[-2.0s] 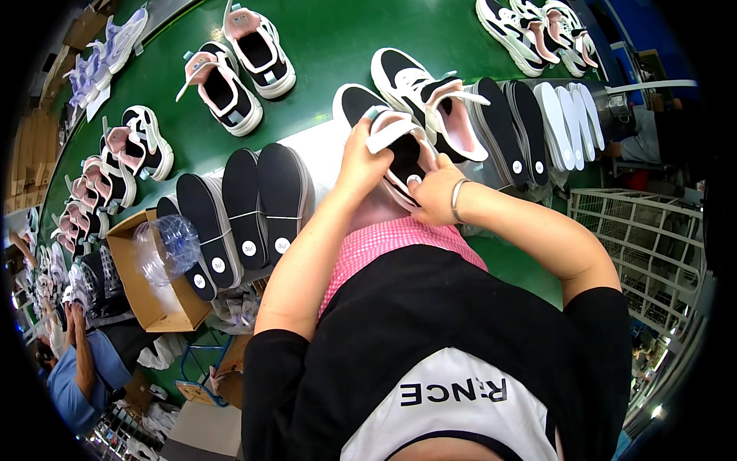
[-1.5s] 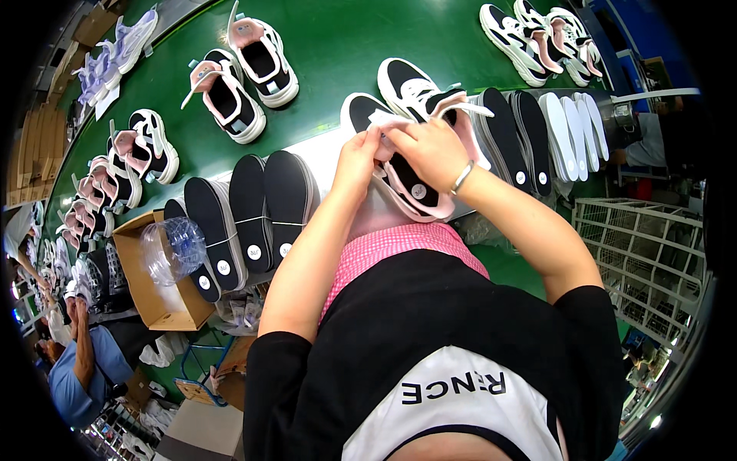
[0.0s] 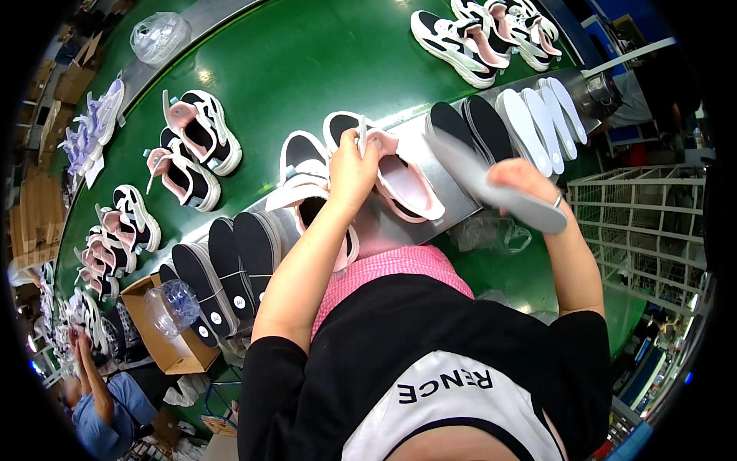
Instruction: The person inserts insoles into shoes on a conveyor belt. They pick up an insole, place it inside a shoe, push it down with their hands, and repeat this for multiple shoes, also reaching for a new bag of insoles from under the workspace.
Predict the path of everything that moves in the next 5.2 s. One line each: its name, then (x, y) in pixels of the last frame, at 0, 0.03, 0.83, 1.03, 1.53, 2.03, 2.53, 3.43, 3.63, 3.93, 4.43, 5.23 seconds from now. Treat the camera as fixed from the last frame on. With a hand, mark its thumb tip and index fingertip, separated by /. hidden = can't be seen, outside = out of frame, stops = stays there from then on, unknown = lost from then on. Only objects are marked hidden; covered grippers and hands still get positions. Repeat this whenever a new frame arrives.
black and white sneaker with pink lining: (309, 190) (309, 190) (309, 190) (309, 190) (309, 190) (309, 190) (309, 190) (309, 190) (309, 190) (309, 190) (311, 160) (236, 115)
black and white sneaker with pink lining: (383, 167) (386, 166) (379, 160) (381, 160) (389, 158) (393, 156) (402, 158) (367, 171) (367, 171) (400, 168) (367, 153) (277, 95)
black and white sneaker with pink lining: (453, 50) (453, 50) (453, 50) (453, 50) (453, 50) (453, 50) (453, 50) (453, 50) (453, 50) (453, 50) (453, 50) (436, 50)
black and white sneaker with pink lining: (481, 31) (481, 31) (481, 31) (481, 31) (481, 31) (481, 31) (481, 31) (481, 31) (481, 31) (481, 31) (481, 31) (463, 19)
black insole: (311, 212) (311, 212) (311, 212) (311, 212) (311, 212) (311, 212) (311, 212) (311, 212) (311, 212) (311, 212) (319, 180) (234, 115)
black insole: (495, 182) (494, 203) (409, 167) (412, 163) (415, 159) (414, 173) (425, 177) (429, 178) (430, 178) (431, 178) (369, 176) (275, 94)
left hand: (374, 142)/(357, 131) (377, 143)/(360, 133) (383, 151)/(372, 141) (386, 150)/(376, 138) (387, 146)/(375, 135) (386, 157)/(371, 146) (395, 147)/(393, 147) (444, 162)/(422, 139) (363, 186)/(362, 179) (178, 291)/(161, 295) (358, 180)/(331, 143) (369, 168)/(360, 152)
right hand: (492, 174)/(490, 190) (481, 184)/(481, 197) (418, 189)/(423, 185) (422, 183)/(423, 180) (433, 189)/(431, 184) (442, 193)/(427, 176) (448, 217)/(441, 205) (456, 158)/(452, 160) (462, 166)/(455, 148) (443, 188)/(438, 170) (403, 196)/(402, 177) (464, 49)/(473, 46)

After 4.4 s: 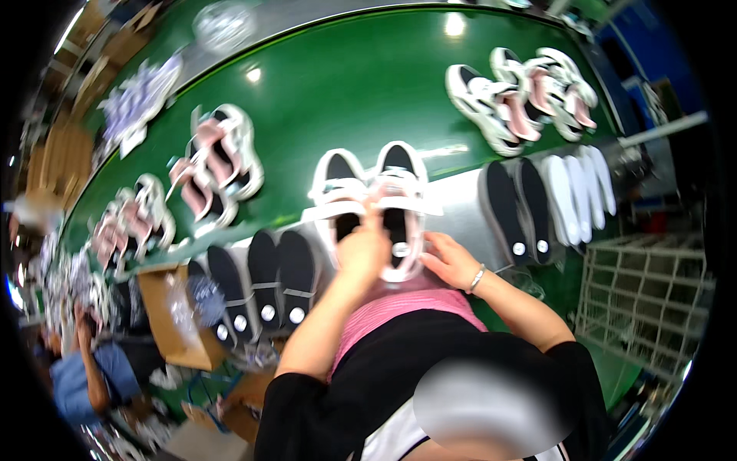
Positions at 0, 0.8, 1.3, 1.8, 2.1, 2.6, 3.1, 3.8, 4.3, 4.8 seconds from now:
black and white sneaker with pink lining: (342, 202) (276, 141) stops
black and white sneaker with pink lining: (400, 207) (319, 130) stops
black and white sneaker with pink lining: (486, 109) (488, 106) (403, 206) (416, 212) (420, 213) (414, 204) (418, 207) (423, 208) (430, 209) (429, 209)
black and white sneaker with pink lining: (515, 92) (520, 79) (433, 166) (475, 181) stops
black insole: (347, 226) (272, 141) stops
black insole: (396, 230) (317, 131) stops
black insole: hidden hidden hidden (514, 190) (531, 180) (433, 207) (442, 219) (434, 206) (446, 225) (439, 227)
left hand: (385, 232)/(365, 190) (398, 220)/(392, 202) (423, 236)/(399, 209) (417, 185)/(414, 185) (422, 188)/(421, 186) (432, 189)/(422, 187) (429, 215)/(421, 189) (431, 220)/(423, 191) (431, 217)/(425, 192) (436, 201)/(432, 195)
right hand: (425, 257)/(428, 237) (514, 108)/(523, 105) (441, 230)/(455, 225) (505, 213)/(518, 199) (521, 203)/(532, 197) (442, 238)/(444, 232) (448, 245)/(452, 242) (436, 239)/(434, 226) (462, 269)/(462, 255) (453, 241)/(449, 227)

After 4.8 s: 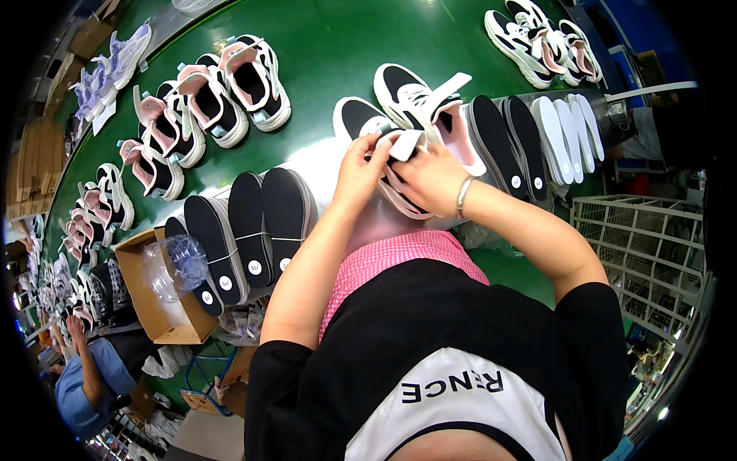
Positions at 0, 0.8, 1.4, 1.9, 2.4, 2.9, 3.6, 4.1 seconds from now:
black and white sneaker with pink lining: (382, 156) (372, 159) (378, 155) (366, 157) (371, 149) (367, 167) (370, 157) (394, 136)
black and white sneaker with pink lining: (430, 118) (430, 118) (430, 118) (430, 118) (430, 118) (430, 118) (439, 114) (456, 115)
black insole: (397, 175) (383, 182) (391, 175) (384, 174) (388, 166) (384, 190) (382, 166) hidden
left hand: (386, 144)/(383, 139) (353, 137)/(361, 137) (186, 229)/(181, 224) (382, 187)/(338, 165) (384, 190)/(357, 164) (374, 207)/(358, 175) (397, 219)/(400, 197) (447, 153)/(439, 120)
right hand: (411, 188)/(406, 173) (446, 154)/(442, 152) (417, 180)/(420, 158) (405, 181)/(402, 163) (384, 186)/(395, 176) (462, 151)/(456, 141) (467, 175)/(470, 157) (528, 152)/(541, 144)

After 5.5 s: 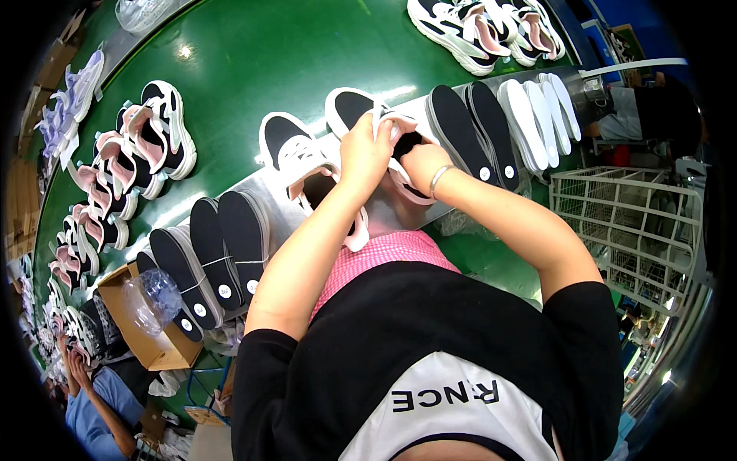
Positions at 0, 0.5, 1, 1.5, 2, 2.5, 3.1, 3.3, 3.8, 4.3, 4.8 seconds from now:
black and white sneaker with pink lining: (306, 173) (306, 173) (306, 173) (306, 173) (306, 173) (316, 163) (210, 56) (208, 71) stops
black and white sneaker with pink lining: (378, 141) (393, 137) (387, 139) (385, 147) (379, 140) (380, 150) (258, 51) (255, 62) stops
black and white sneaker with pink lining: (454, 37) (454, 37) (454, 37) (454, 37) (454, 37) (454, 37) (454, 37) (454, 37) (454, 37) (373, 58) (373, 161)
black and white sneaker with pink lining: (486, 21) (486, 21) (486, 21) (486, 21) (486, 21) (486, 21) (478, 4) (471, 10) (460, 13) (418, 39) (444, 138)
black insole: (408, 146) (420, 140) (412, 153) (418, 156) (409, 146) (403, 163) hidden hidden hidden hidden hidden
left hand: (386, 122)/(382, 122) (402, 122)/(392, 120) (388, 118)/(378, 120) (373, 140)/(368, 131) (388, 130)/(377, 123) (380, 203)/(331, 157) (251, 70)/(225, 50) (341, 142)/(320, 117) (362, 177)/(347, 152) (348, 145)/(307, 116) (366, 154)/(335, 128)
right hand: (411, 170)/(411, 168) (412, 169)/(407, 149) (432, 196)/(430, 182) (445, 158)/(440, 153) (404, 173)/(418, 171) (421, 173)/(423, 172) (494, 49)/(499, 43) (483, 49)/(500, 36) (480, 47)/(483, 40) (398, 88)/(396, 71) (543, 139)/(537, 130)

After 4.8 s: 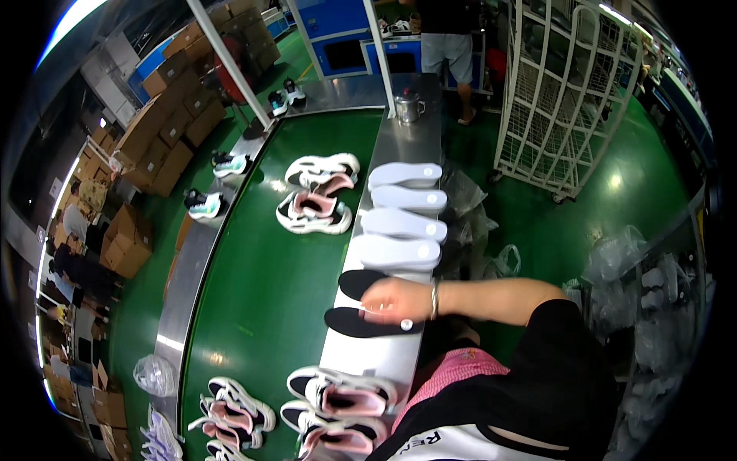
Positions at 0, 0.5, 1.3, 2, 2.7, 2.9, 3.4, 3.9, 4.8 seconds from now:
stainless steel mug: (409, 108) (409, 108) (423, 123) (505, 281) (684, 260) (693, 247) (696, 226) (691, 224) (684, 214)
steel mug lid with red knob: (409, 96) (409, 96) (416, 105) (514, 267) (551, 308) (586, 285) (596, 278) (594, 285) (585, 298)
left hand: (317, 423)/(297, 419) (309, 382)/(277, 394) (359, 208)/(340, 199) (511, 284)/(499, 256) (584, 288)/(578, 243) (620, 259)/(612, 227) (629, 241)/(618, 221) (624, 251)/(611, 228) (619, 275)/(598, 241)
right hand: (377, 314)/(371, 309) (430, 116)/(436, 113) (443, 106)/(449, 112) (533, 258)/(523, 274) (701, 260)/(690, 272) (707, 256)/(699, 264) unknown

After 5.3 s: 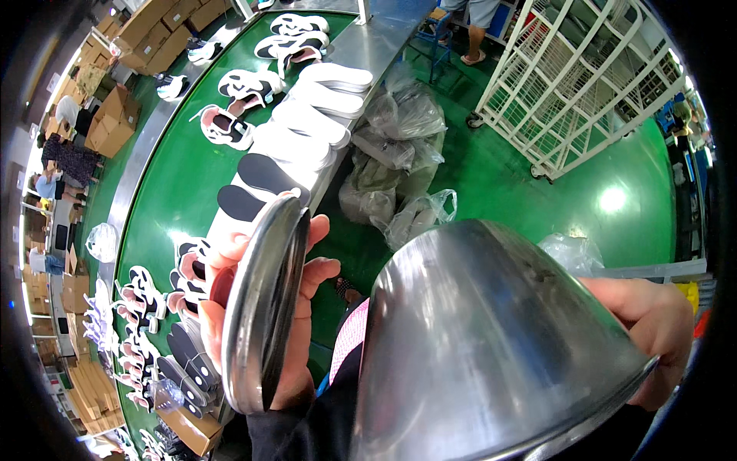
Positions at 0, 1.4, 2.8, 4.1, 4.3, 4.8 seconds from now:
black and white sneaker with pink lining: (188, 297) (188, 297) (188, 297) (188, 297) (193, 256) (195, 257)
black insole: hidden hidden hidden (276, 178) (248, 150) (230, 233)
stainless steel mug: (489, 343) (253, 241) (428, 26) hidden hidden hidden
steel mug lid with red knob: (267, 303) (198, 217) (426, 19) hidden hidden hidden
left hand: (199, 302)/(263, 221) (205, 247)/(196, 187) (255, 169)/(250, 172) (229, 269)/(212, 270) (220, 257)/(206, 259) (203, 237)/(202, 239)
right hand: (583, 381)/(544, 308) (289, 236)/(300, 256) (439, 31)/(437, 31) (281, 191)/(285, 170) (257, 167)/(265, 160) (232, 246)/(236, 242)

